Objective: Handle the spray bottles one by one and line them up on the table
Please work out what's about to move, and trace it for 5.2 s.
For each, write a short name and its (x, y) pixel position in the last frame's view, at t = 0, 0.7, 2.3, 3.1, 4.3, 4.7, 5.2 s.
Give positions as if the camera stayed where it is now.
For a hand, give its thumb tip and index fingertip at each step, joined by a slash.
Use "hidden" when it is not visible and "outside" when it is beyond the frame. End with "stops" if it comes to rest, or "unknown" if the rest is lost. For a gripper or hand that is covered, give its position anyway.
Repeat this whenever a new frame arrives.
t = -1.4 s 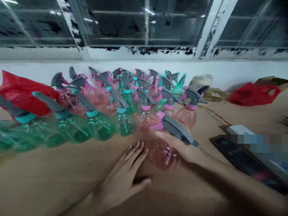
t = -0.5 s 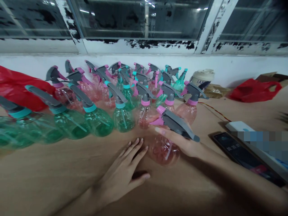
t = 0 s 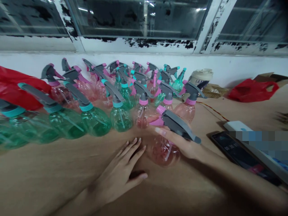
right hand: (157, 132)/(152, 124) (156, 131)/(161, 132) (156, 132)/(151, 131) unknown

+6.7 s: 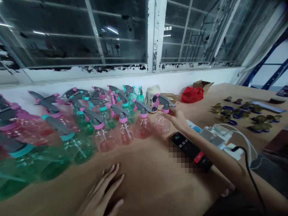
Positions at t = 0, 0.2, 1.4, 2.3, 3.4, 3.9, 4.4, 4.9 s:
pink spray bottle with grey trigger head: (163, 116) (162, 118) (157, 124) stops
green spray bottle with grey trigger head: hidden hidden hidden outside outside (80, 183) (67, 181) (64, 181)
right hand: (162, 113)/(163, 114) (159, 115)/(160, 116) outside unknown

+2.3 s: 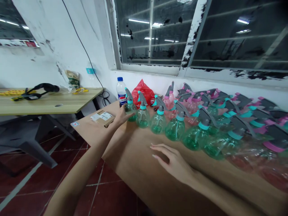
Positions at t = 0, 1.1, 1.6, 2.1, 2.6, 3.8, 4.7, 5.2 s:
green spray bottle with grey trigger head: (131, 110) outside outside outside outside outside outside outside
left hand: (131, 109)/(129, 105) outside/(283, 184) (279, 210)/(271, 178) (264, 215)/(266, 172) outside/(262, 174) outside/(251, 178) outside/(247, 178) outside/(248, 178)
right hand: (157, 156)/(151, 149) outside outside outside outside outside outside outside

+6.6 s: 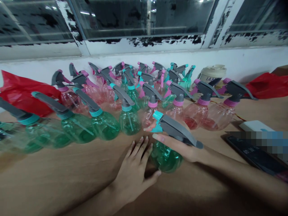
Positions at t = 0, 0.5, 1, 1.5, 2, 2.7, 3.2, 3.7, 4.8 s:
green spray bottle with grey trigger head: (167, 148) (167, 148) (167, 147) (167, 148) (168, 147) (153, 164) outside hidden outside
left hand: (159, 172)/(152, 146) (158, 172)/(152, 146) (159, 172)/(152, 146) (159, 172)/(152, 146) (159, 172)/(152, 147) (156, 184)/(145, 149) outside/(32, 213) outside outside
right hand: (155, 139)/(150, 133) (154, 141)/(152, 134) (154, 142)/(147, 124) (154, 142)/(147, 126) (153, 140)/(152, 134) (138, 158)/(135, 136) unknown

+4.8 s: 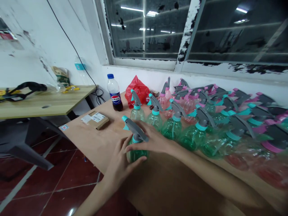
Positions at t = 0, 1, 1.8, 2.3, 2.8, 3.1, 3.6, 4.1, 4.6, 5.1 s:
green spray bottle with grey trigger head: (138, 146) (122, 112) (122, 107) stops
pale green spray bottle with grey trigger head: (137, 112) hidden (158, 149) (244, 185) (274, 188) (265, 186) (264, 185) (277, 187) stops
left hand: (143, 156)/(134, 135) (123, 117)/(118, 108) (162, 177)/(150, 140) outside/(242, 172) (265, 192)/(258, 170) (236, 171)/(242, 169) (227, 174)/(238, 174) (231, 178)/(241, 175) (233, 179)/(240, 174) (230, 179)/(240, 174)

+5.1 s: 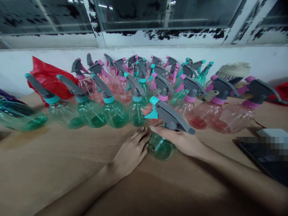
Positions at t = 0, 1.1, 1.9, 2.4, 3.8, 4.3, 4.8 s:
right hand: (153, 128)/(147, 115) (149, 128)/(147, 118) (152, 125)/(145, 111) (151, 127)/(147, 99) (153, 128)/(144, 114) (153, 128)/(146, 118) (155, 127)/(149, 121)

